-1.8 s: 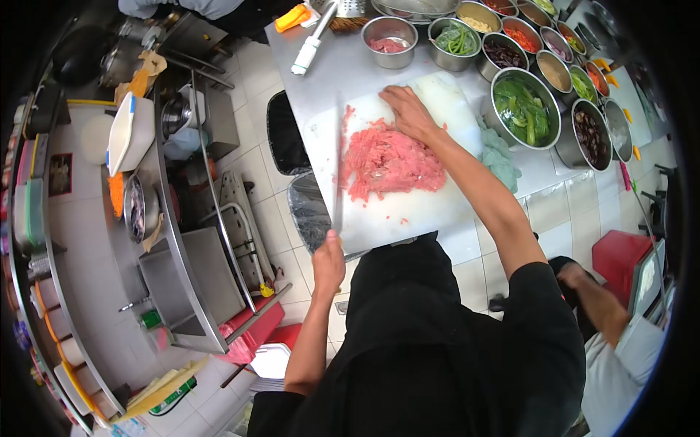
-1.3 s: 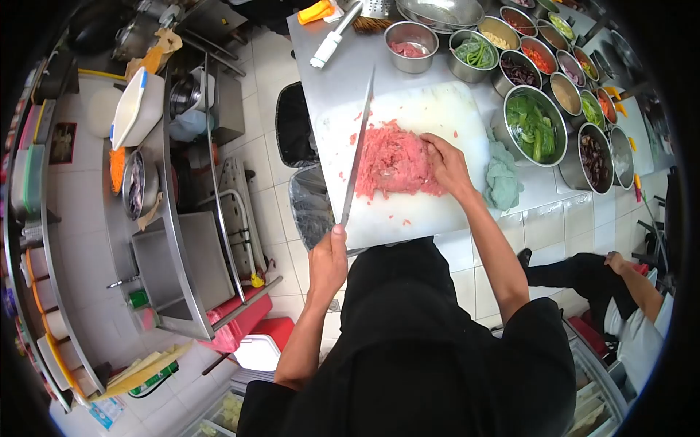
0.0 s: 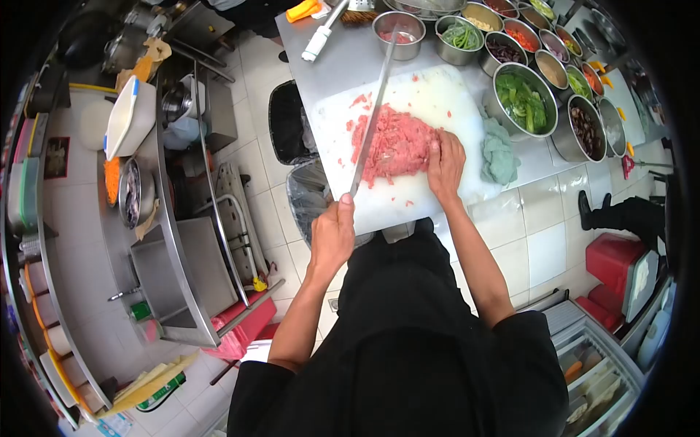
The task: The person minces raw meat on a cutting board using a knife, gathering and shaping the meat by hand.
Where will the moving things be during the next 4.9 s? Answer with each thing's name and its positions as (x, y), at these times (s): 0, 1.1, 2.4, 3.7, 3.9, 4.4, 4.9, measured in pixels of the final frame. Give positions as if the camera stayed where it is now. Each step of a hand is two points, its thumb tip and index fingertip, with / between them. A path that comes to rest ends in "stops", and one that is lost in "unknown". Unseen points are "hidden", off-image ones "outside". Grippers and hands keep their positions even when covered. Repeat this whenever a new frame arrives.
long kitchen knife: (372, 126) (368, 153) (363, 152) (361, 149) (362, 155) (364, 139) (371, 155)
left hand: (347, 197)/(350, 219) (345, 194)/(342, 213) (338, 193)/(335, 211) (336, 192)/(331, 220) (342, 196)/(335, 219) (342, 196)/(343, 219) (347, 196)/(344, 216)

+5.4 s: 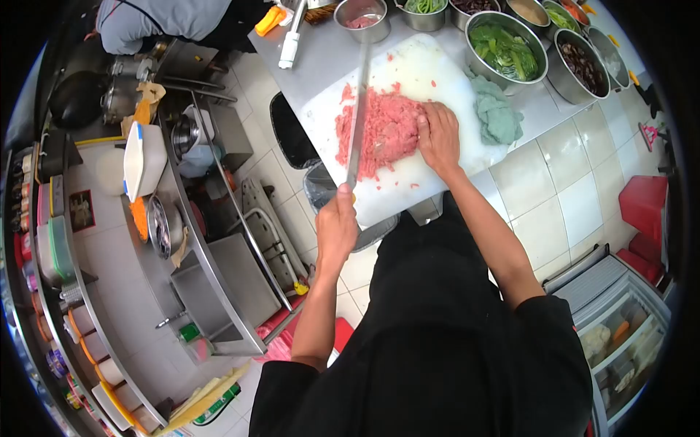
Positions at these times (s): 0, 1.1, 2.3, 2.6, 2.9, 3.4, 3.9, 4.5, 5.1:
long kitchen knife: (358, 126) (351, 122) (367, 142) (365, 141) (355, 143) (360, 137) (357, 143) (346, 126) (345, 135)
left hand: (345, 185)/(356, 211) (347, 184)/(354, 202) (351, 185)/(352, 206) (350, 183)/(351, 202) (346, 187)/(351, 203) (343, 183)/(346, 203) (343, 188)/(349, 205) (338, 188)/(345, 208) (334, 185)/(342, 207)

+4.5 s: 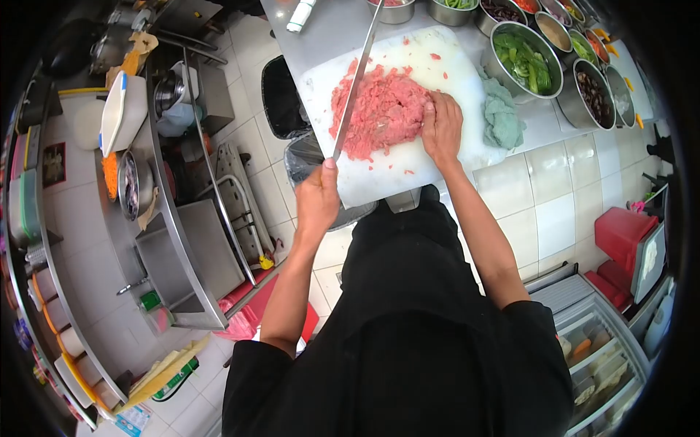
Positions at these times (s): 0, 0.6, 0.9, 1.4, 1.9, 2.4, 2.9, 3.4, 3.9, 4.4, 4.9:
long kitchen knife: (351, 98) (349, 107) (353, 109) (351, 105) (367, 118) (365, 95) (376, 124) (365, 103) (377, 121) (377, 114) (367, 96)
left hand: (332, 161)/(334, 184) (328, 157)/(331, 181) (328, 158)/(331, 186) (336, 167)/(340, 187) (342, 164)/(346, 194) (349, 163)/(351, 185) (356, 167)/(349, 188) (345, 165)/(347, 189) (356, 168)/(351, 192) (355, 164)/(351, 186) (348, 171)/(348, 192)

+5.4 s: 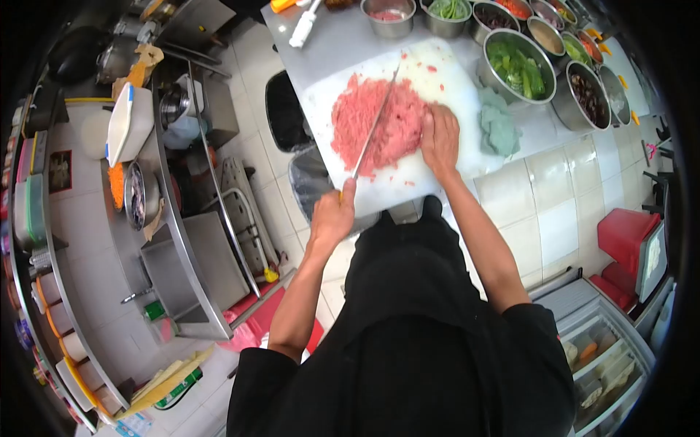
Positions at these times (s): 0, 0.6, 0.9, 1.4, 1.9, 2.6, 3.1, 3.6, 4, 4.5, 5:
long kitchen knife: (371, 133) (370, 134) (366, 134) (370, 122) (362, 132) (356, 140) (350, 128) (358, 142) (366, 140) (365, 112) (383, 140)
left hand: (347, 179)/(345, 203) (348, 178)/(346, 197) (347, 186)/(348, 201) (345, 181)/(345, 202) (342, 183)/(345, 198) (339, 184)/(337, 203) (334, 186)/(338, 207) (338, 185)/(339, 206) (345, 189)/(345, 212) (351, 184)/(359, 200) (364, 186)/(358, 202)

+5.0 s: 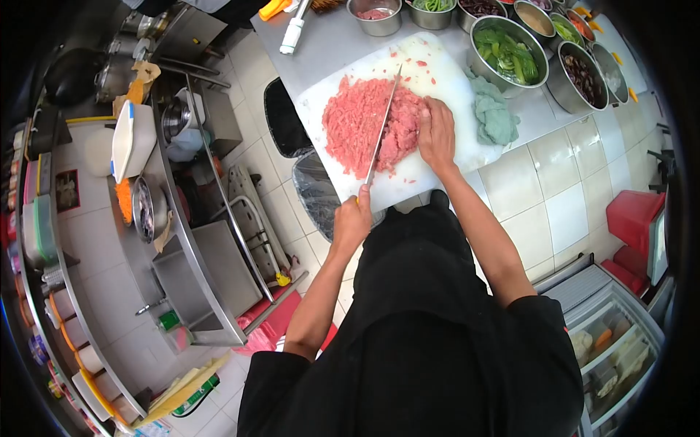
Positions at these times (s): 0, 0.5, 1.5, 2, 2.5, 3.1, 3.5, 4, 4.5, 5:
long kitchen knife: (380, 139) (366, 112) (375, 121) (363, 123) (372, 126) (372, 133) (370, 134) (355, 108) (365, 132) (344, 111)
left hand: (364, 185)/(359, 202) (352, 184)/(358, 206) (353, 177)/(353, 196) (352, 184)/(352, 201) (350, 174)/(349, 197) (354, 177)/(349, 196) (350, 181)/(346, 201) (342, 179)/(345, 197) (347, 177)/(344, 201) (337, 181)/(343, 201)

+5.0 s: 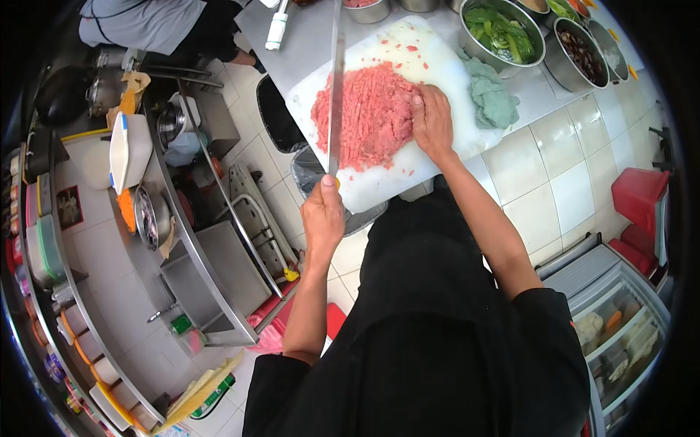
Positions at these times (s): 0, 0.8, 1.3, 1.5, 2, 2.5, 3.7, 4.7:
long kitchen knife: (335, 104) (347, 130) (349, 124) (359, 130) (354, 116) (364, 117) (374, 121) (369, 122)
left hand: (333, 177)/(341, 196) (336, 183)/(340, 200) (337, 183)/(346, 204) (345, 181)/(346, 200) (344, 184)/(353, 206) (357, 181)/(364, 196) (356, 172)/(355, 193) (352, 174)/(347, 192)

